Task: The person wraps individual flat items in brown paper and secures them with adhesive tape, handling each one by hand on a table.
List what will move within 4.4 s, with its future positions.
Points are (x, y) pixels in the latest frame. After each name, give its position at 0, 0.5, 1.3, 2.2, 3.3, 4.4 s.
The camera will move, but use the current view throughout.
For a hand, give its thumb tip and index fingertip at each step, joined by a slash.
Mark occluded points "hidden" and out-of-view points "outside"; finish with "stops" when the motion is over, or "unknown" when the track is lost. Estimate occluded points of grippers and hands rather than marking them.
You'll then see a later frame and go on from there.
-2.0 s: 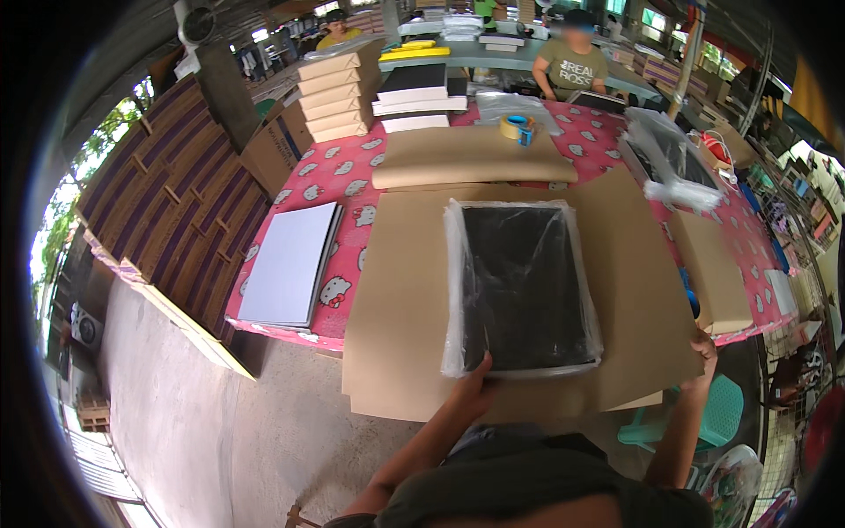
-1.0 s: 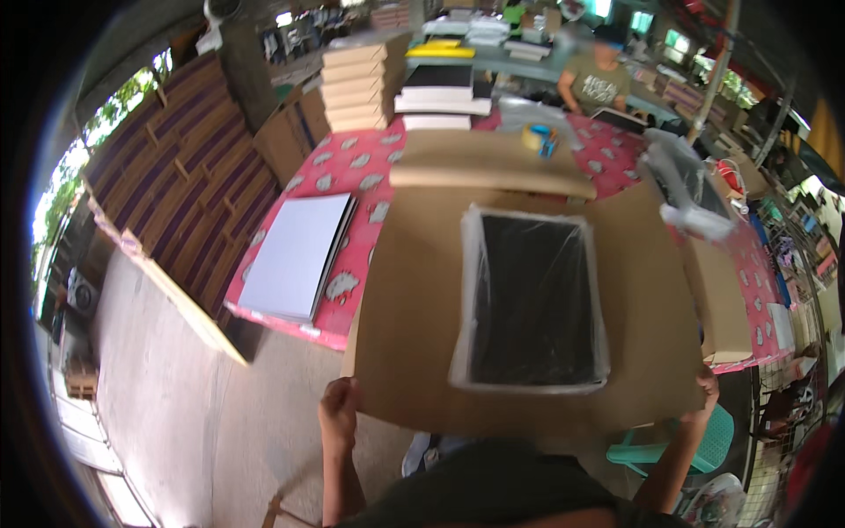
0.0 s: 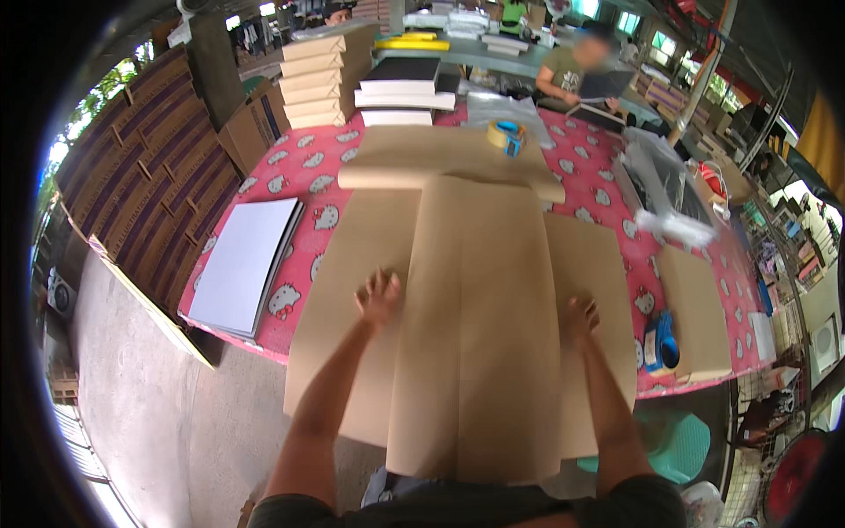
brown wrapping paper sheet: (478, 323) (494, 326) (487, 311) (463, 324) (472, 302) (481, 328)
left hand: (399, 295)/(385, 273) (420, 313)/(412, 309) (470, 338)/(476, 311) (438, 350)/(415, 342) (486, 346)/(479, 312) (398, 255)/(386, 255)
right hand: (555, 300)/(566, 294) (532, 267)/(531, 266) (479, 335)/(488, 335) (501, 320)/(502, 323) (478, 337)/(487, 346) (452, 338)/(462, 342)

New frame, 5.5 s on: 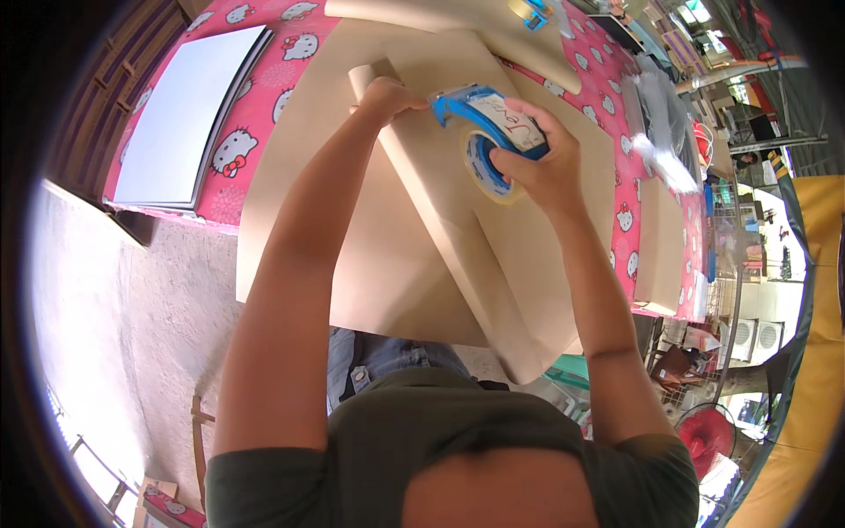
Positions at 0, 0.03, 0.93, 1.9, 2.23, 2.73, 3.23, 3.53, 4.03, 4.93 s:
brown wrapping paper sheet: (482, 218) (483, 216) (484, 198) (496, 215) (536, 226) (509, 230) (421, 217) (385, 187) (368, 168) (379, 205)
blue tape dispenser with white label: (491, 136) (487, 136) (552, 258) (449, 125) (614, 198) (602, 203) stops
left hand: (428, 102)/(417, 100) (424, 101)/(415, 100) (450, 105)/(427, 99) (523, 348)/(528, 309) (514, 322)/(523, 292) (444, 261)/(412, 237) (333, 232)/(323, 207) (323, 265)/(318, 268) (262, 134)/(251, 133) (392, 227)/(404, 185)
right hand: (503, 158)/(513, 114) (492, 153)/(500, 109) (547, 273)/(552, 276) (452, 166)/(479, 130) (590, 213)/(599, 191) (545, 184)/(525, 186) (474, 156)/(460, 151) (472, 177)/(470, 185) (406, 80)/(407, 86) (372, 346)/(368, 311)

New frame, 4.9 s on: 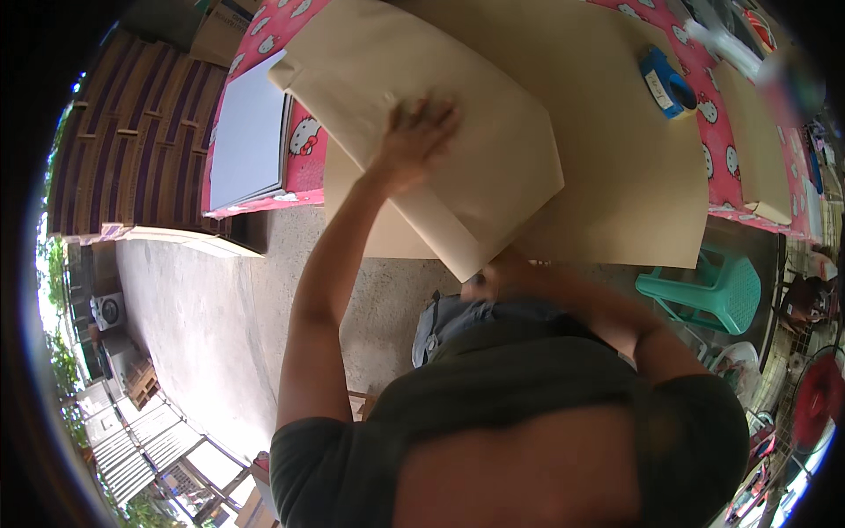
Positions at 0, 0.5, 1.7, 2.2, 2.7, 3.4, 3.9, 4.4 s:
left hand: (455, 150)/(454, 111) (437, 220)/(426, 167) (424, 245)/(450, 232) (423, 197)/(438, 197) (439, 152)/(408, 135) (468, 190)/(429, 131) (464, 181)/(433, 129) (463, 174)/(432, 124)
right hand: (467, 274)/(459, 239) (503, 207)/(494, 188) (582, 157)/(575, 172) (526, 116)/(520, 127) (483, 156)/(457, 112) (464, 177)/(421, 126) (518, 138)/(506, 79) (540, 176)/(525, 151)

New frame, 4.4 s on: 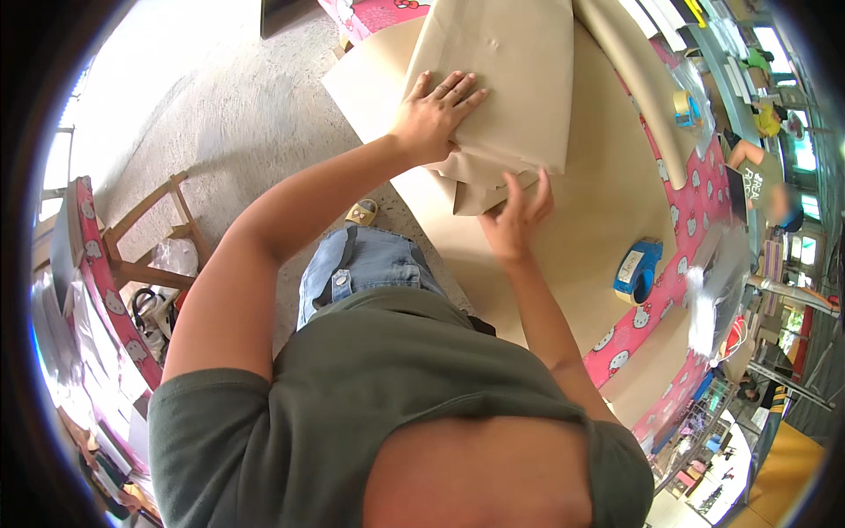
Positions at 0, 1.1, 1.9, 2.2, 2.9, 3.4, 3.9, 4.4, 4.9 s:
brown wrapping paper sheet: (495, 77) (458, 54) (463, 66) (456, 60) (447, 62) (453, 64) (449, 59) (466, 37) (479, 31)
blue tape dispenser with white label: (638, 272) (638, 272) (642, 267) (641, 265) (394, 83) (510, 136) (483, 87) (458, 116) (657, 313)
left hand: (454, 142)/(486, 91) (407, 116)/(393, 90) (432, 115)/(371, 102) (430, 113)/(403, 103) (432, 111)/(403, 94) (433, 116)/(412, 102) (461, 103)/(449, 64) (456, 123)/(455, 85) (481, 155)/(506, 125)
right hand: (495, 207)/(509, 180) (432, 130)/(474, 100) (618, 263)/(659, 259) (623, 274)/(656, 257) (415, 77)/(398, 46) (538, 145)/(518, 104) (458, 68)/(469, 67) (445, 137)/(458, 110) (654, 294)/(675, 293)

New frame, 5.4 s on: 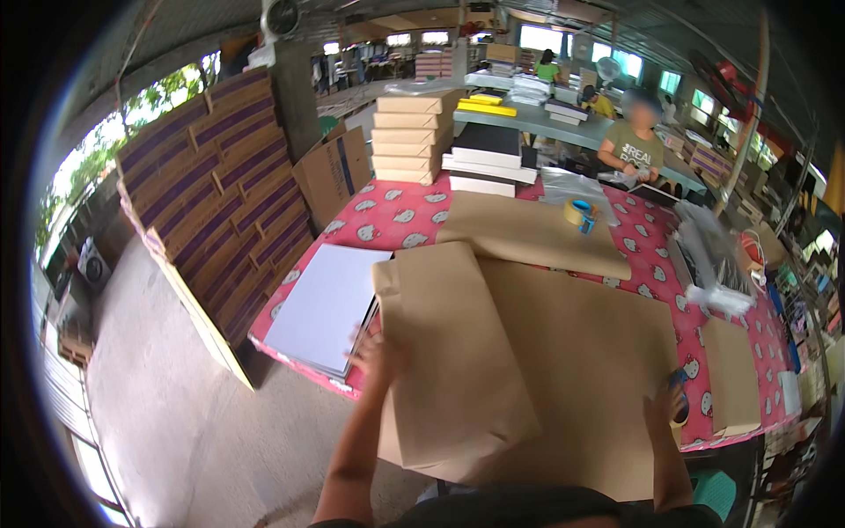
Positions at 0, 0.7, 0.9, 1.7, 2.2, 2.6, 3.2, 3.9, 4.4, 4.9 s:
brown wrapping paper sheet: (446, 350) (490, 376) (508, 374) (490, 358) (499, 356) (499, 360) (499, 351) (499, 358) (502, 350) (493, 356)
left hand: (407, 339)/(367, 322) (497, 333)/(483, 311) (498, 354)/(490, 324) (467, 302)/(458, 281) (490, 377)/(486, 346) (486, 380)/(492, 352) (464, 399)/(439, 349) (499, 432)/(484, 413) (458, 384)/(452, 391) (500, 437)/(503, 442)
right hand: (643, 400)/(667, 376) (452, 457)/(447, 451) (514, 380)/(500, 379) (572, 430)/(577, 396) (524, 418)/(543, 392) (450, 465)/(458, 429) (583, 413)/(588, 404) (531, 432)/(542, 406) (554, 377)/(549, 385) (552, 431)/(557, 429)

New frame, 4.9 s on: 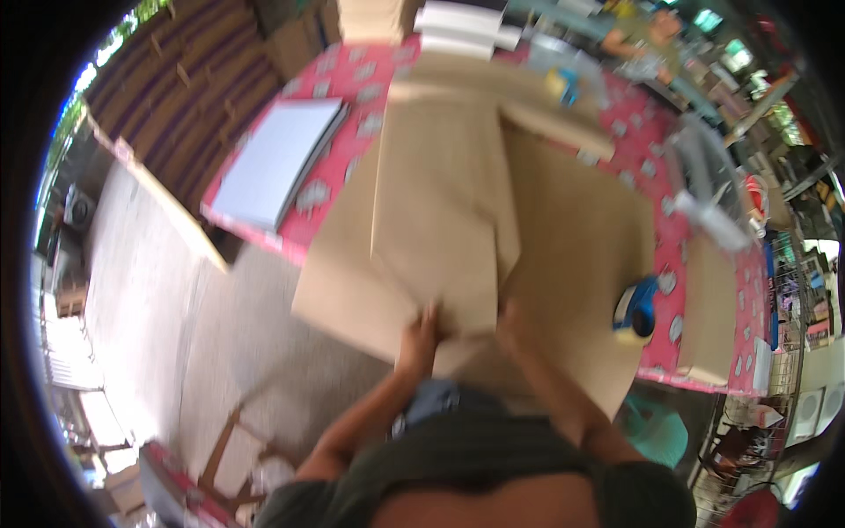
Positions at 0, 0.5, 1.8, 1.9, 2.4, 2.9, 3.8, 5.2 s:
brown wrapping paper sheet: (442, 205) (458, 193) (450, 170) (452, 175) (450, 199) (453, 198) (448, 184) (404, 199)
left hand: (436, 302)/(443, 310) (439, 216)/(430, 188) (414, 277)/(423, 230) (413, 276)/(429, 227) (425, 270)/(449, 219) (428, 259)/(451, 211) (437, 254)/(442, 212) (389, 249)/(335, 216)
right hand: (501, 309)/(510, 308) (468, 246)/(476, 208) (457, 271)/(464, 209) (458, 269)/(466, 209) (487, 272)/(494, 220) (503, 259)/(531, 228) (503, 260)/(493, 255) (391, 231)/(416, 205)

